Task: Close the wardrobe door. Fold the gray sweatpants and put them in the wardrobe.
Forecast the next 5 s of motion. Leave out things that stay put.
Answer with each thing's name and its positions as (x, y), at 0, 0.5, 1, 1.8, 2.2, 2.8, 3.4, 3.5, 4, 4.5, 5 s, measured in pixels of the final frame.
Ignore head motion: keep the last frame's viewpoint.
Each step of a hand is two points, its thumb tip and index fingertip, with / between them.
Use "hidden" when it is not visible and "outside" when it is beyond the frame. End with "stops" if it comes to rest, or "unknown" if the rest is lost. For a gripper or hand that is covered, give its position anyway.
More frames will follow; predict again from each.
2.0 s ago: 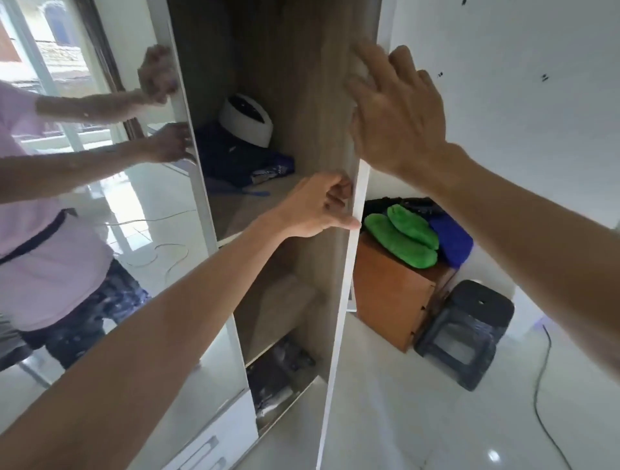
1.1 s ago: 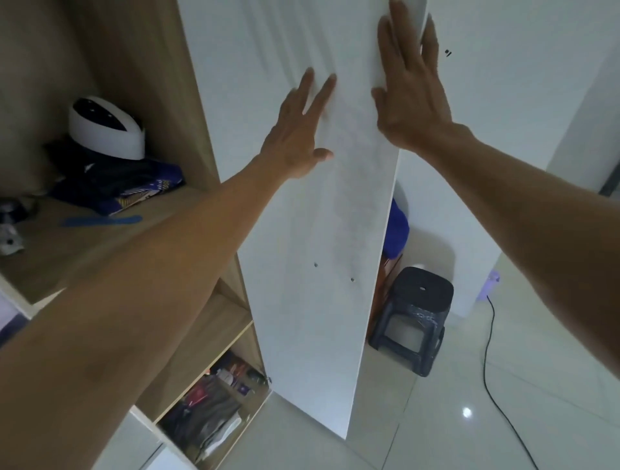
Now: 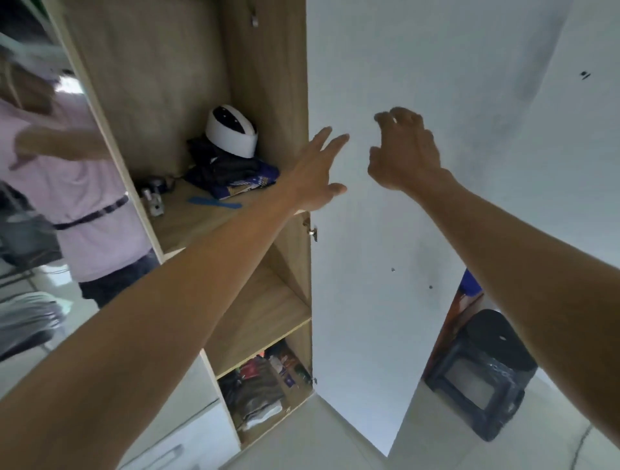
left hand: (346, 186)/(346, 132) outside unknown
right hand: (376, 150)/(381, 116) outside unknown

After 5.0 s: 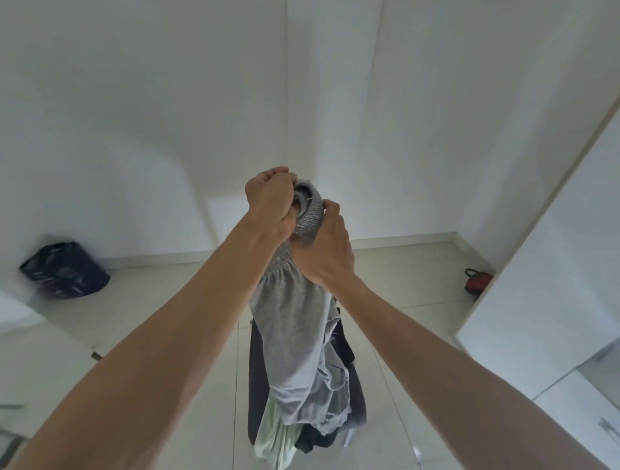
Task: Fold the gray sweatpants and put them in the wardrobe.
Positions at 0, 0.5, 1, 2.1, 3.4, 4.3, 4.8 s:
gray sweatpants: (298, 320) (309, 316) (318, 304) (352, 296) (332, 241) (317, 296) (313, 314)
left hand: (296, 184)/(293, 171) (293, 233)/(279, 190) (262, 200)/(251, 198) (350, 155)/(353, 169) (325, 111)/(301, 112) (269, 200)/(270, 215) (271, 255)/(272, 258)
right hand: (285, 233)/(320, 205) (307, 222)/(314, 209) (382, 214)/(380, 211) (352, 175)/(363, 179) (385, 111)/(383, 106) (400, 218)/(372, 231) (363, 252)/(350, 257)

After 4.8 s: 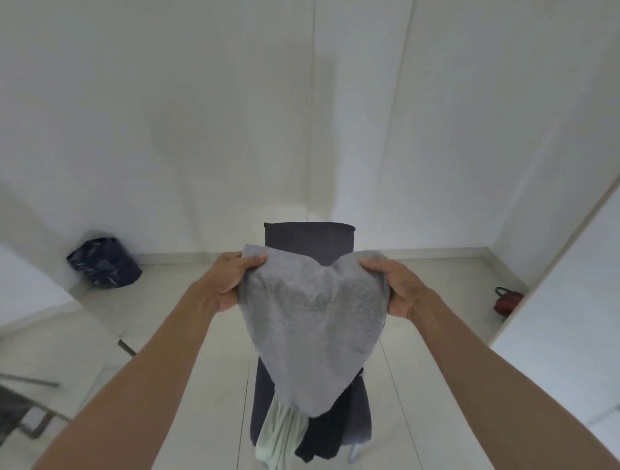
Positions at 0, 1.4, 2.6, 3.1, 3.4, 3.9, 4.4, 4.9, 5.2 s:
gray sweatpants: (314, 320) (316, 374) (320, 398) (319, 421) (318, 430) (319, 453) (322, 468) outside outside
left hand: (268, 257)/(271, 261) (304, 372)/(295, 375) (299, 453)/(295, 457) outside outside outside outside outside outside
right hand: (359, 260)/(348, 264) (329, 371)/(338, 370) (342, 441)/(348, 443) outside/(338, 469) outside outside outside outside outside

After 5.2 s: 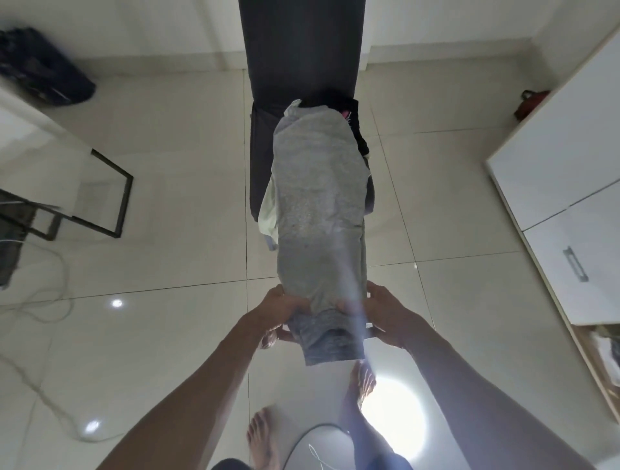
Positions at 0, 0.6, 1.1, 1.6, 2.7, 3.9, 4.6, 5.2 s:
gray sweatpants: (322, 228) (328, 182) (340, 139) (319, 124) (315, 146) (317, 167) (326, 156) (317, 129)
left hand: (317, 313)/(314, 297) (326, 259)/(327, 255) (346, 168)/(330, 179) (314, 102)/(307, 120) (290, 97)/(290, 97) (294, 212)/(289, 228) (293, 198)/(282, 191) (278, 104)/(275, 113)
right hand: (337, 309)/(340, 289) (356, 287)/(340, 249) (361, 165)/(366, 162) (327, 94)/(333, 116) (320, 106)/(326, 111) (347, 209)/(353, 219) (370, 193)/(373, 184) (340, 100)/(342, 106)

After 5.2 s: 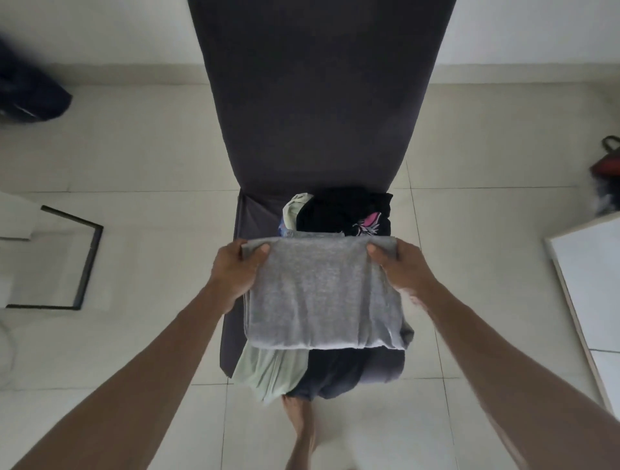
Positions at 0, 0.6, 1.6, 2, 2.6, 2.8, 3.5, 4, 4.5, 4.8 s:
gray sweatpants: (325, 291) (323, 260) (329, 275) (325, 263) (317, 256) (329, 263) hidden hidden hidden hidden
left hand: (266, 244)/(262, 253) (271, 216)/(258, 228) (269, 285)/(269, 310) (277, 259)/(279, 274) (282, 249)/(274, 265) (287, 249)/(281, 261) unknown
right hand: (367, 245)/(369, 247) (366, 224)/(376, 235) (377, 297)/(375, 312) (401, 249)/(375, 277) (348, 251)/(353, 267) (364, 254)/(368, 270) unknown

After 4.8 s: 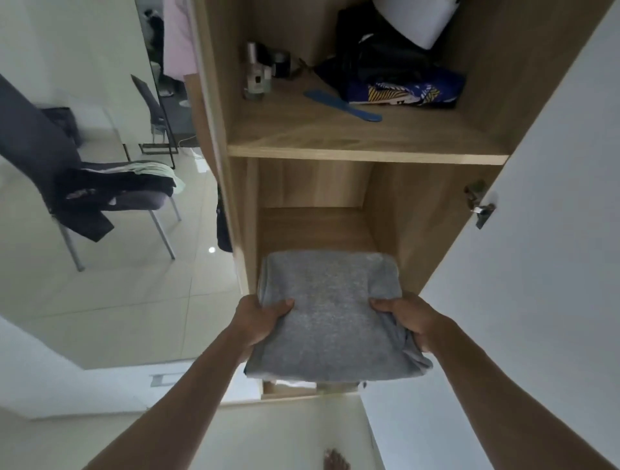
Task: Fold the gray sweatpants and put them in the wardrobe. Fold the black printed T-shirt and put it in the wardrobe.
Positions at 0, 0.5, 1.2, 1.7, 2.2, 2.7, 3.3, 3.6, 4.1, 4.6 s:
gray sweatpants: (331, 316) (331, 260) (324, 236) (322, 231) (324, 231) (320, 223) (320, 223) (320, 223) hidden hidden
left hand: (297, 297)/(284, 300) (304, 246)/(291, 246) (299, 222)/(285, 212) (293, 210)/(280, 206) (303, 222)/(296, 216) (303, 236)/(294, 230) (226, 288)/(228, 282) outside unknown
right hand: (363, 296)/(373, 304) (346, 245)/(347, 249) (337, 218)/(340, 218) (349, 211)/(353, 201) (340, 221)/(343, 217) (335, 230)/(337, 229) (292, 268)/(289, 288) (117, 299)/(133, 304) outside unknown

